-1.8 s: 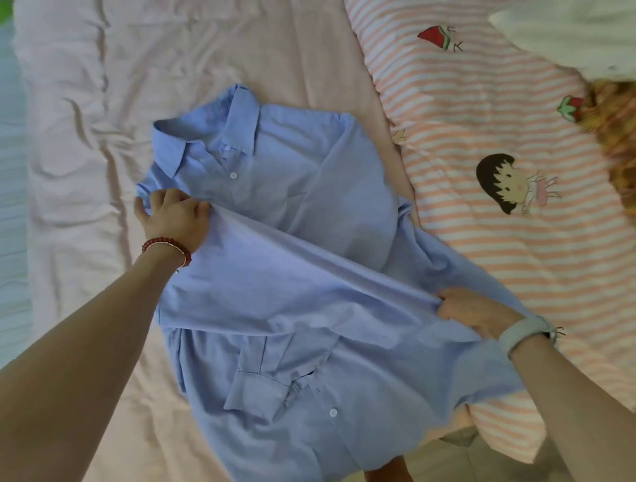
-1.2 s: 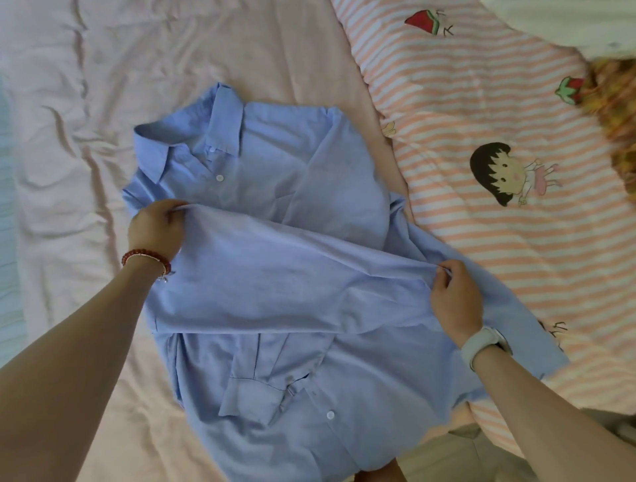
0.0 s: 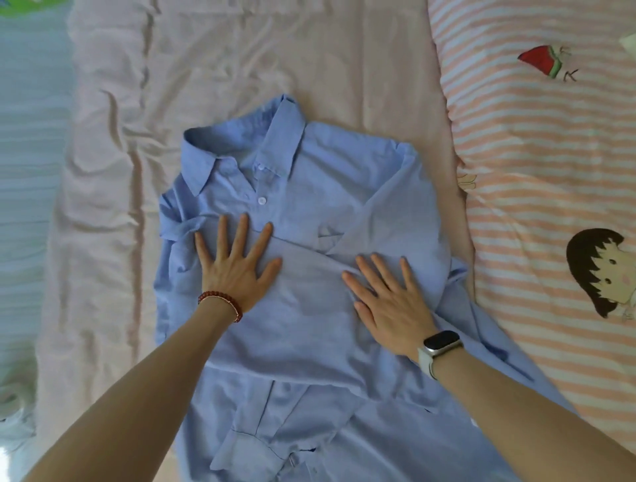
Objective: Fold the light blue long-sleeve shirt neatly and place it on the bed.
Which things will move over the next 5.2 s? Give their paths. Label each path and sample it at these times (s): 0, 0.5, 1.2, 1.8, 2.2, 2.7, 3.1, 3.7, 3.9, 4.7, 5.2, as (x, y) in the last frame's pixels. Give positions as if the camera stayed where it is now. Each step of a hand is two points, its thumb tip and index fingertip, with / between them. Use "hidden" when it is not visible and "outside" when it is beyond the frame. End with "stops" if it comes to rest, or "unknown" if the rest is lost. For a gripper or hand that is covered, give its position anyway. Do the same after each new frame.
light blue long-sleeve shirt: (313, 328) (306, 311) (311, 306) (303, 294) (323, 337) (362, 418) (363, 419) (358, 407) (357, 411) (361, 410) (359, 426)
left hand: (278, 257)/(266, 221) (186, 219)/(189, 227) (173, 209)/(171, 216) (191, 165)/(184, 181) (194, 253)/(186, 254) (265, 469)/(258, 468) (318, 472)/(316, 430) outside/(304, 453) outside/(305, 457) outside/(302, 450) (229, 362)/(224, 333)
right hand: (361, 298)/(353, 274) (318, 250)/(313, 231) (311, 255)/(310, 234) (340, 129)/(351, 135) (381, 196)/(386, 202) (480, 387)/(461, 382) (406, 423)/(388, 388) (422, 481)/(427, 459) outside (431, 450)/(407, 421) (402, 321)/(388, 304)

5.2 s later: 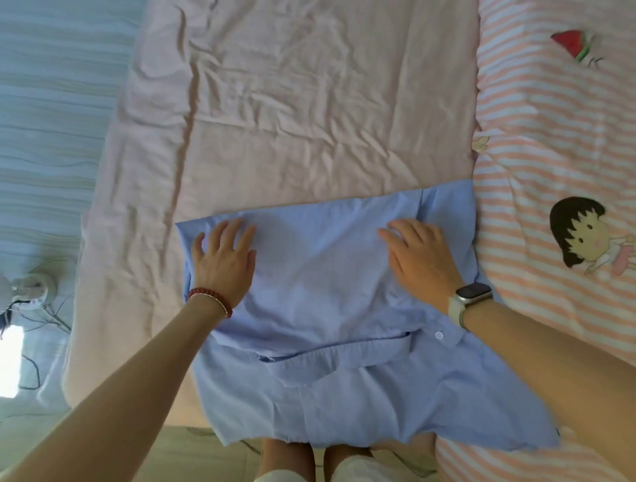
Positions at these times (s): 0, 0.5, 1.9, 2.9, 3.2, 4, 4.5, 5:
light blue long-sleeve shirt: (343, 318) (339, 294) (317, 336) (283, 319) (265, 308) (265, 302) (277, 304) (307, 309)
left hand: (246, 250)/(246, 226) (211, 196)/(195, 206) (190, 407)/(197, 405) (127, 261)/(131, 269) (139, 253)/(112, 234) (302, 277)/(300, 244) (378, 285)/(383, 252) (410, 254)/(426, 230)
right hand: (397, 241)/(387, 228) (423, 188)/(433, 189) (479, 383)/(457, 368) (310, 313)/(310, 284) (335, 271)/(338, 249) (427, 241)/(424, 246) (433, 321)/(433, 332) (434, 348)/(443, 335)

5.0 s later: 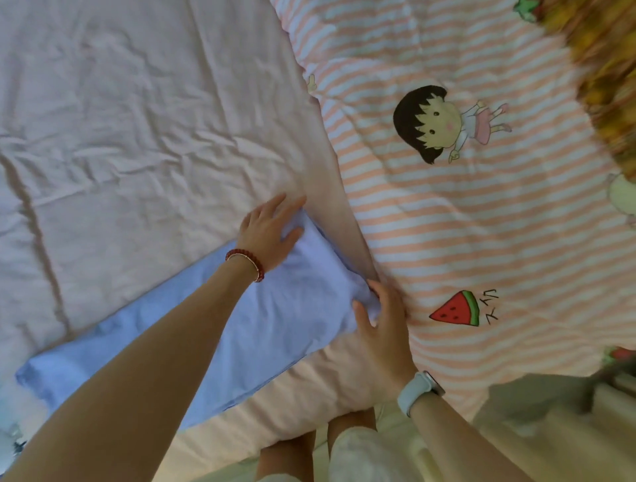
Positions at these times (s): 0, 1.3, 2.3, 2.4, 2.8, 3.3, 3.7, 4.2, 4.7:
light blue long-sleeve shirt: (214, 333) (171, 358) (65, 435) (79, 419) (91, 404) (102, 401) (31, 456) outside outside
left hand: (297, 225)/(302, 195) (242, 309)/(240, 283) (27, 387)/(36, 410) (15, 381)/(22, 408) (37, 392)/(33, 391) (64, 401)/(72, 397) outside outside outside
right hand: (355, 302)/(361, 284) (293, 276)/(284, 270) (115, 382)/(106, 349) (123, 359)/(115, 329) (132, 353)/(132, 317) (171, 356)/(188, 327) (128, 380)/(132, 375) outside outside

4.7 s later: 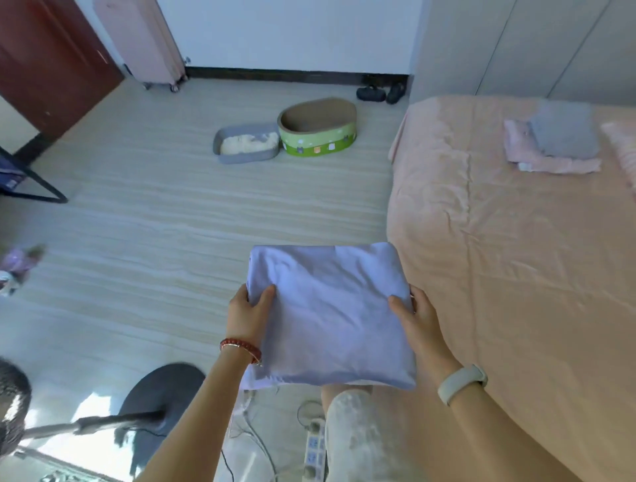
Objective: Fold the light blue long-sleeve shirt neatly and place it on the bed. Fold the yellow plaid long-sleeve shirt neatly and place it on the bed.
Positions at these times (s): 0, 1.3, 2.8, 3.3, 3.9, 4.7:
light blue long-sleeve shirt: (330, 315) (469, 85) (552, 132) (548, 139) (553, 135) (553, 135)
left hand: (271, 282)/(270, 290) (472, 40)/(470, 43) (569, 112)/(583, 115) (565, 123)/(582, 123) (590, 91)/(606, 98) (533, 354)/(557, 382)
right hand: (389, 293)/(390, 288) (504, 87)/(514, 89) (569, 130)/(589, 127) (570, 131)/(589, 131) (574, 116)/(585, 125) (405, 385)/(413, 412)

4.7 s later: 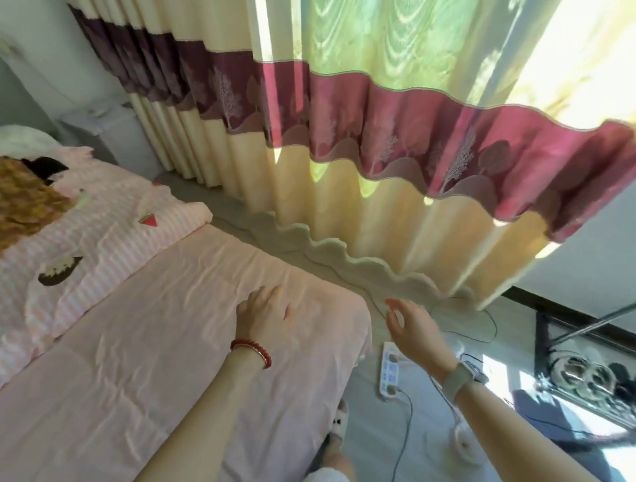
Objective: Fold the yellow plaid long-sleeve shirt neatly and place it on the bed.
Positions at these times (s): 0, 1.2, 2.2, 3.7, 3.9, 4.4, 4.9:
yellow plaid long-sleeve shirt: (25, 201) (25, 201) (25, 201) outside (49, 206) (108, 215) (120, 217)
left hand: (289, 297)/(284, 281) (287, 144)/(278, 143) (34, 138)/(16, 142) outside (43, 199)/(41, 201) (101, 216)/(95, 224) (78, 221)/(75, 231)
right hand: (387, 307)/(382, 295) (320, 136)/(316, 140) (79, 125)/(68, 130) outside (53, 188)/(35, 199) (80, 204)/(54, 209) (101, 193)/(96, 203)

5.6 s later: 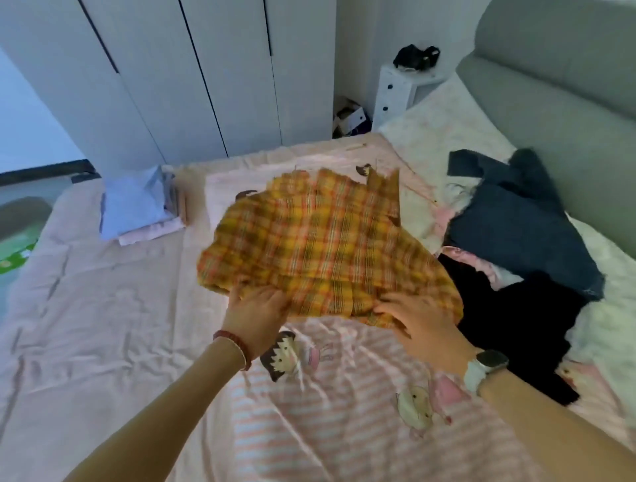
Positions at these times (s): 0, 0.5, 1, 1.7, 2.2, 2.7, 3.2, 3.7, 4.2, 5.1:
yellow plaid long-sleeve shirt: (323, 248) (336, 308) (338, 307) (324, 331) (305, 331) (167, 335) hidden (368, 352) (344, 355) (328, 357)
left hand: (287, 314)/(287, 309) (295, 322)/(295, 303) (311, 314)/(305, 310) (269, 402)/(251, 402) (228, 422)/(217, 404) outside unknown
right hand: (387, 328)/(372, 312) (375, 315)/(376, 298) (361, 327)/(365, 321) (266, 360)/(248, 344) (241, 371)/(248, 346) (251, 182)/(262, 153) unknown

